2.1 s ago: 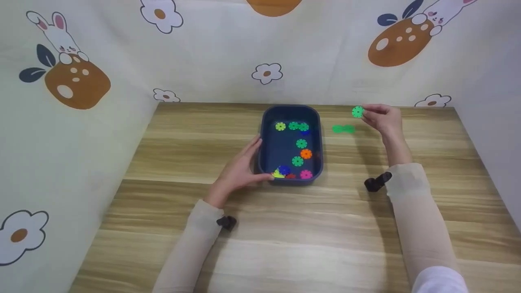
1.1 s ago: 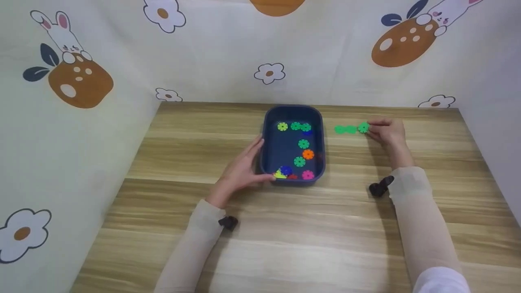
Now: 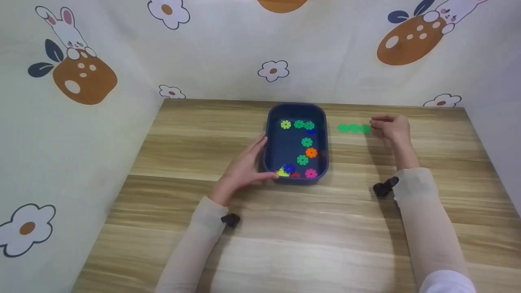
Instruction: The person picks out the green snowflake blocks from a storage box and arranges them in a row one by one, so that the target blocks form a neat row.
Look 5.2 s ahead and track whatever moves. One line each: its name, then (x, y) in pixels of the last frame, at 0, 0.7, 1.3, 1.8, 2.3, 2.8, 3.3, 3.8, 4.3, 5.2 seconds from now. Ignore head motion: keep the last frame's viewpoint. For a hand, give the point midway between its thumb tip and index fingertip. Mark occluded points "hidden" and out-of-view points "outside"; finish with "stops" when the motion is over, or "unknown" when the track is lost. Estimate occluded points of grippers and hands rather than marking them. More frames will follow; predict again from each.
green snowflake block: hidden hidden hidden hidden hidden hidden (287, 161) (285, 154) (286, 145) (297, 132)
right hand: (368, 122) (359, 116) (344, 114) (317, 119) (282, 146) (282, 172) (279, 166) (278, 156) (282, 144) (296, 130)

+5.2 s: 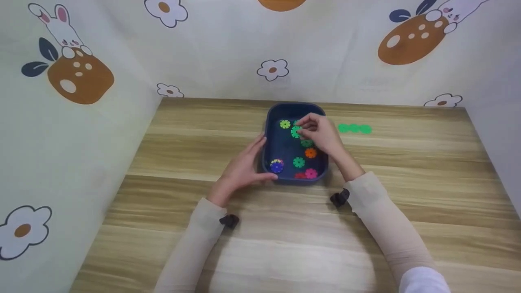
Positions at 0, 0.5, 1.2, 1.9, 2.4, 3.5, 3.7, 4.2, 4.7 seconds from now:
green snowflake block: (296, 132) (318, 118) (350, 110) (373, 115) (379, 123) (377, 129) stops
right hand: (295, 130) (318, 117) (350, 111) (374, 115) (380, 124) (379, 128) (379, 127) (379, 121) (371, 117)

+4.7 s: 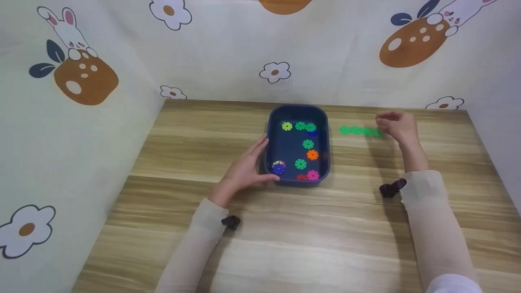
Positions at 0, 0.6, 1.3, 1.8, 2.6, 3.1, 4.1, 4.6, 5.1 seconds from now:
green snowflake block: (300, 126) (300, 126) (300, 126) (300, 126) (300, 126) (300, 126) (285, 147) stops
right hand: (373, 120) (360, 117) (341, 113) (324, 113) (299, 120) (291, 125) (282, 148) stops

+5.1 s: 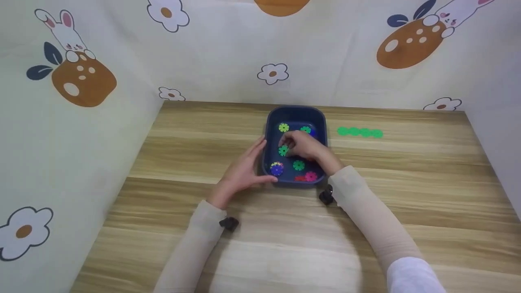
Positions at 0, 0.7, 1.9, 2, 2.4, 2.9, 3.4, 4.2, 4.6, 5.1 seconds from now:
green snowflake block: (283, 151) (281, 149) (333, 105) (341, 103) (376, 106) (392, 118) (391, 126) (388, 133) stops
right hand: (280, 153) (277, 151) (332, 106) (340, 105) (375, 107) (392, 120) (391, 129) (389, 134) (392, 131) (384, 124)

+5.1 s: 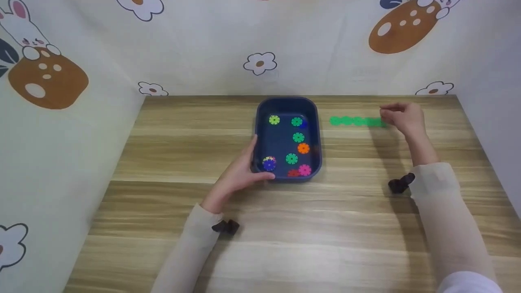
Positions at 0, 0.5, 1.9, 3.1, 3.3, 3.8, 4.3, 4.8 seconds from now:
green snowflake block: (296, 121) (296, 121) (296, 121) (278, 143) (276, 144) (274, 143) (273, 137) (280, 128)
right hand: (377, 112) (355, 106) (290, 111) (276, 146) (275, 144) (273, 140) (271, 134) (278, 125)

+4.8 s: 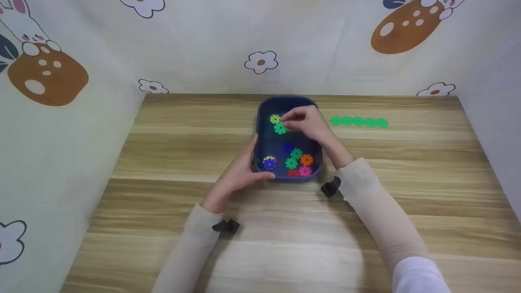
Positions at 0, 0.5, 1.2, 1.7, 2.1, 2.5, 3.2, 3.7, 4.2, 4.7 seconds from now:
green snowflake block: (280, 128) (299, 116) (338, 106) (373, 104) (393, 110) (397, 118) (394, 123) stops
right hand: (279, 124) (299, 113) (339, 104) (375, 103) (394, 110) (397, 117) (395, 122) (397, 120) (392, 117) (383, 113)

